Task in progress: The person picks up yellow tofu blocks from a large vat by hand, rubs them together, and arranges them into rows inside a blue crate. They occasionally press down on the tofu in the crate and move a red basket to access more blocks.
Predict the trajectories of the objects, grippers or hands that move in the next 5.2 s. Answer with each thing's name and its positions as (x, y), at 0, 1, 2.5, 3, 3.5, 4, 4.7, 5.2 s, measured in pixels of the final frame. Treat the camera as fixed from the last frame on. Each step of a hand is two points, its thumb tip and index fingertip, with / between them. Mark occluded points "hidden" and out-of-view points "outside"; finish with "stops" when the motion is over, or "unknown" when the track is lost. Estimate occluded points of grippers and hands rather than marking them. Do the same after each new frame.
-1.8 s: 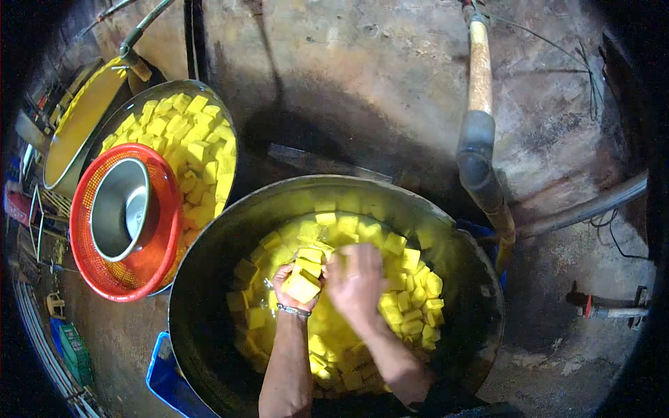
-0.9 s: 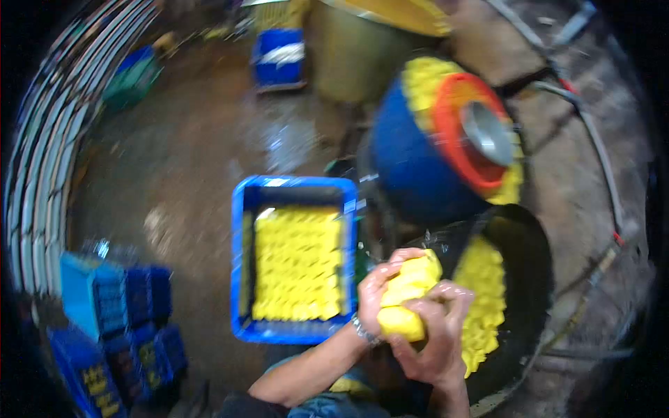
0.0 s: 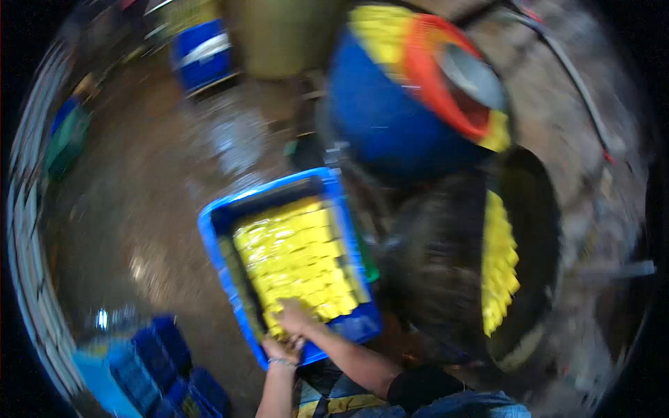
handful of yellow tofu blocks: hidden hidden (484, 205) (507, 208) (542, 204) (435, 264) (309, 294) (323, 305)
left hand: (268, 327)/(284, 322) (458, 230)/(454, 222) (478, 190)/(484, 193) (493, 193)/(502, 198) (541, 189)/(543, 187) (410, 260)/(419, 223) (300, 296)/(314, 282) (319, 299)/(316, 300)
right hand: (273, 311)/(280, 297) (498, 233)/(500, 214) (493, 221)/(496, 214) (508, 212)/(518, 196) (488, 252)/(491, 248) (532, 288)/(524, 266) (304, 303)/(311, 284) (331, 308)/(332, 287)

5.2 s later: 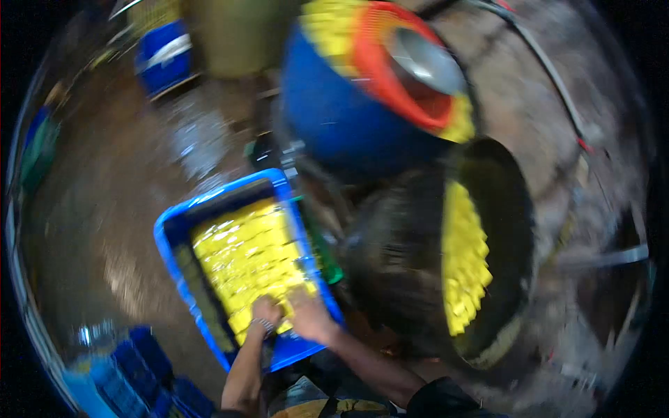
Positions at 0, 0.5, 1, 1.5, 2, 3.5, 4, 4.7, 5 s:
handful of yellow tofu blocks: hidden hidden hidden (454, 191) (439, 189) (248, 301) (251, 296) hidden hidden
left hand: (280, 304)/(278, 305) (528, 228)/(523, 212) (408, 231)/(402, 218) (450, 176)/(456, 172) (433, 177)/(438, 175) (238, 305)/(248, 301) (250, 306)/(241, 305) (432, 261)/(427, 256) (419, 252)/(414, 249)
right hand: (290, 314)/(290, 292) (454, 264)/(458, 251) (442, 245)/(446, 232) (450, 204)/(450, 190) (450, 203)/(449, 197) (225, 281)/(232, 276) (253, 297)/(257, 283) (452, 294)/(450, 290) (433, 285)/(426, 277)

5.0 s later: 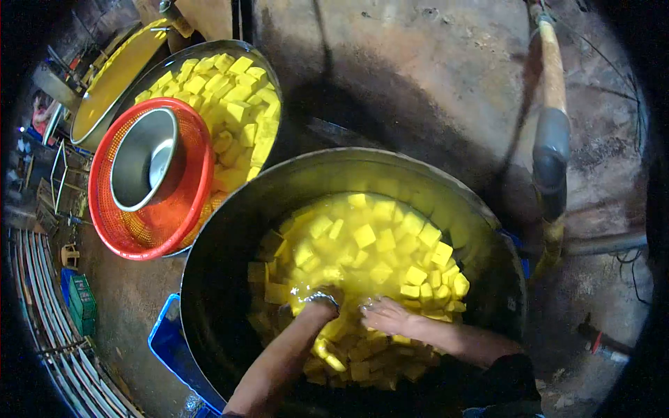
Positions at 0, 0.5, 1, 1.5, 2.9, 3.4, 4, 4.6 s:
handful of yellow tofu blocks: hidden (303, 265) (282, 250) (268, 352) (234, 359) hidden hidden hidden
left hand: (332, 303)/(332, 297) (285, 247)/(298, 238) (260, 245)/(277, 228) (239, 304)/(255, 275) (236, 358)/(233, 350) (207, 400)/(198, 378) (312, 281)/(311, 277) (311, 223)/(321, 207)
right hand: (380, 322)/(366, 317) (311, 239)/(335, 218) (332, 223)/(344, 216) (258, 407)/(270, 384) (232, 371)/(230, 358) (337, 351)/(340, 335) (345, 250)/(342, 242) (398, 233)/(403, 208)

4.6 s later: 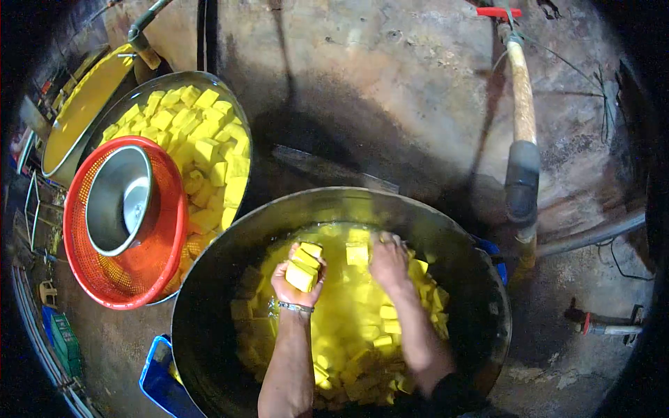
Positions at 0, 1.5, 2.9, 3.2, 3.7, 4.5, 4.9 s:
handful of yellow tofu blocks: (304, 266) outside hidden hidden hidden hidden hidden
handful of yellow tofu blocks: hidden hidden hidden hidden hidden (295, 315) outside
left hand: (288, 258)/(296, 241) outside (364, 330)/(347, 316) (350, 328)/(340, 314) (341, 313)/(336, 303) (266, 304)/(281, 274) outside/(171, 404)
right hand: (374, 258)/(376, 232) outside (369, 342)/(368, 330) (372, 338)/(363, 315) (359, 314)/(366, 294) (392, 293)/(396, 280) outside

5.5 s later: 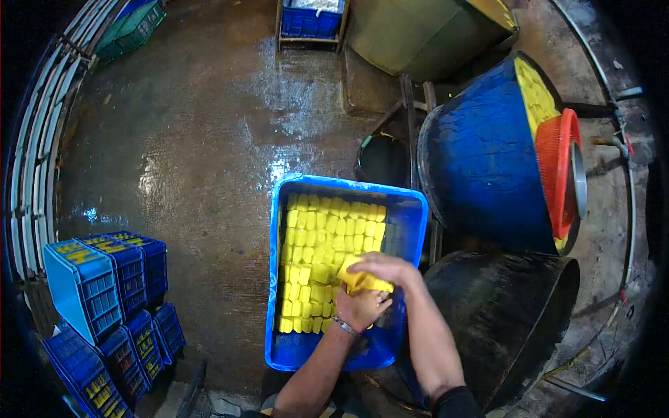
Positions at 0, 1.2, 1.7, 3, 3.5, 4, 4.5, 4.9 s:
handful of yellow tofu blocks: hidden hidden hidden (527, 308) (526, 309) (584, 327) (434, 361) (312, 254)
left hand: (347, 272)/(372, 263) (474, 303)/(479, 282) (474, 316)/(473, 307) (521, 294)/(524, 298) (532, 295)/(533, 301) (589, 315)/(593, 312) (420, 326)/(449, 313) (318, 255)/(335, 243)
right hand: (351, 272)/(352, 269) (517, 385)/(522, 378) (483, 354)/(491, 340) (537, 311)/(535, 317) (528, 329)/(533, 329) (536, 341)/(537, 332) (425, 389)/(445, 370) (299, 254)/(316, 243)

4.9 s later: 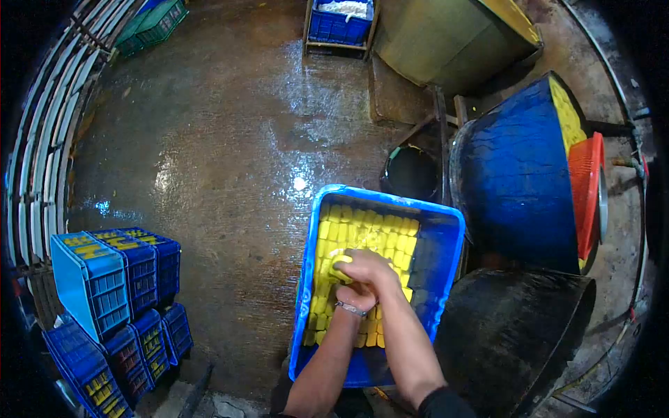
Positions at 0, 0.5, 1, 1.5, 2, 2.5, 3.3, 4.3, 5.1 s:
handful of yellow tofu blocks: (345, 268) (367, 269) hidden hidden hidden hidden hidden hidden hidden
handful of yellow tofu blocks: hidden hidden hidden hidden (517, 308) (547, 319) (554, 331) (399, 291) (399, 295)
left hand: (350, 268)/(367, 257) (356, 269)/(349, 267) (580, 344)/(587, 328) (496, 304)/(501, 292) (529, 306)/(528, 306) (558, 311)/(560, 314) (567, 321)/(568, 322) (385, 277)/(413, 276) (402, 276)/(405, 265)
right hand: (335, 268)/(351, 257) (393, 259)/(389, 249) (530, 381)/(529, 379) (484, 355)/(486, 348) (538, 334)/(530, 331) (536, 339)/(539, 342) (525, 337)/(538, 337) (396, 300)/(406, 277) (496, 396)/(508, 376)

